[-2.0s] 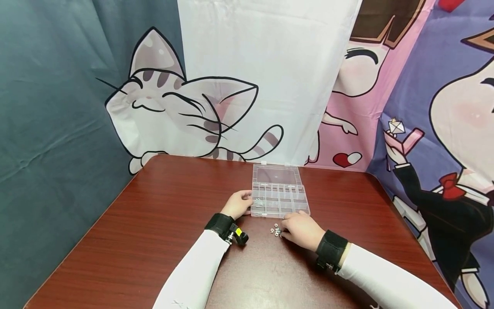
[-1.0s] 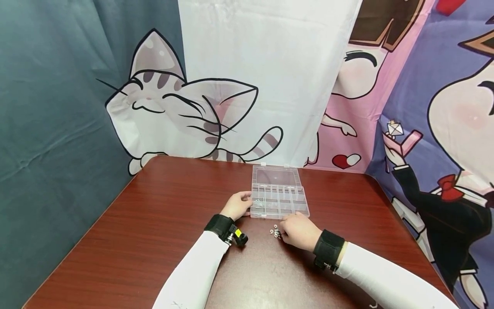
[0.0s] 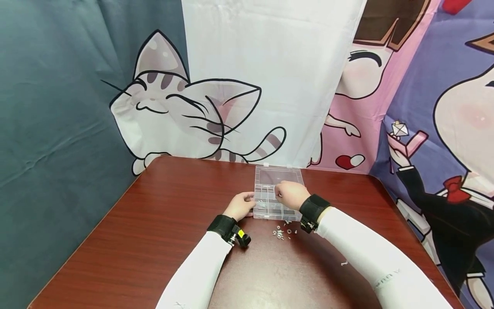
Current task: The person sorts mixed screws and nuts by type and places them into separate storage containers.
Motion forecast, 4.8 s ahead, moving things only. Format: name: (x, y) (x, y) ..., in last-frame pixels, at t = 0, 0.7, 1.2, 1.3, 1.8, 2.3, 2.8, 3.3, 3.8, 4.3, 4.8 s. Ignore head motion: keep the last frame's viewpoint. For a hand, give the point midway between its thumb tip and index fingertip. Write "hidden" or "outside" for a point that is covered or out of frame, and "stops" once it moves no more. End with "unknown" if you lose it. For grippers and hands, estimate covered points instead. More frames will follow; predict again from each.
small silver nut: hidden hidden hidden hidden hidden hidden hidden hidden (278, 232) (280, 225) (274, 208)
right hand: (272, 197) (271, 201) (269, 200) (270, 200) (280, 212) (279, 231) (272, 237) (273, 238) (274, 239) (274, 227) (270, 211)

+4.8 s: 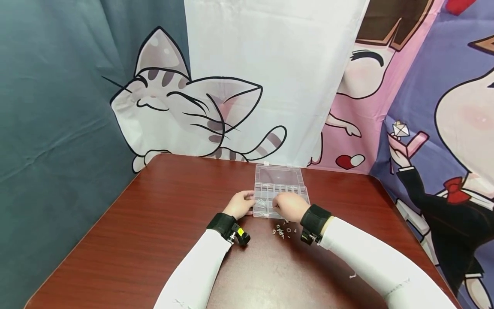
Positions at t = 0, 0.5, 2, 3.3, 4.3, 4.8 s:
right hand: (270, 210) (270, 208) (278, 213) (267, 231) (271, 232) (269, 222)

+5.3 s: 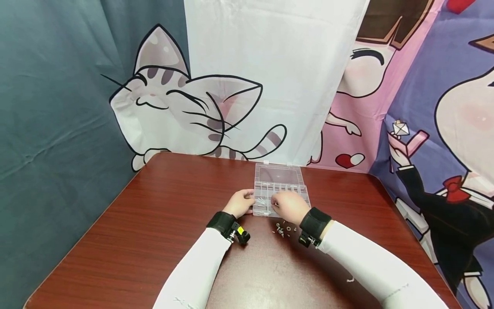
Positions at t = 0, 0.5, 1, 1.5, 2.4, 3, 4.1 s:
small silver screw: (295, 229) (295, 229) (295, 229) (295, 229) (295, 229) (294, 228) (294, 217)
right hand: (267, 206) (270, 210) (267, 208) (274, 204) (286, 218) (290, 229) (289, 219)

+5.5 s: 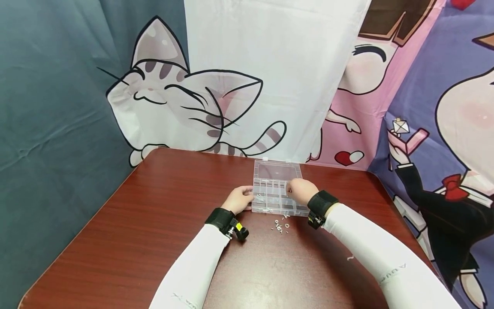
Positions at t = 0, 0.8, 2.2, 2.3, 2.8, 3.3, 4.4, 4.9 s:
small silver screw: hidden hidden hidden hidden hidden (278, 224) (282, 208) (290, 195)
right hand: (286, 194) (281, 194) (284, 214) (284, 219) (276, 226) (271, 225) (278, 209) (285, 195)

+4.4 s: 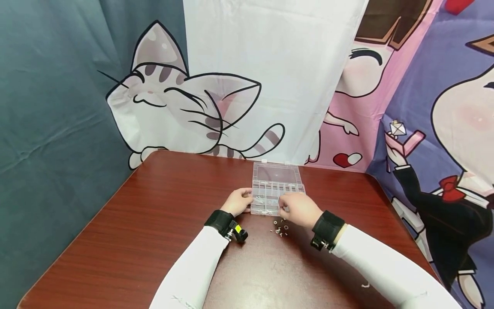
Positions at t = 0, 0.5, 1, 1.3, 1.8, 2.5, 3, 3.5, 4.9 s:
small silver screw: (281, 209) (289, 197) (290, 197) (291, 198) hidden hidden hidden hidden hidden
small silver screw: hidden (281, 229) (281, 229) (281, 229) (281, 229) (281, 229) (281, 229) (278, 228) (289, 198)
right hand: (277, 210) (284, 196) (285, 197) (285, 197) (283, 194) (286, 212) (280, 224) (272, 230) (285, 198)

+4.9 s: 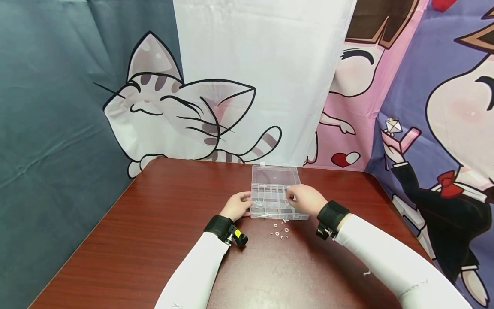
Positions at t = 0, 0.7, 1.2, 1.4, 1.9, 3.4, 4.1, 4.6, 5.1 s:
small silver screw: (284, 221) (284, 221) (284, 221) (284, 221) (284, 221) (286, 224) (288, 223) (289, 203) (287, 195)
right hand: (283, 201) (283, 198) (283, 202) (283, 208) (284, 222) (281, 227) (284, 228) (286, 207) (282, 197)

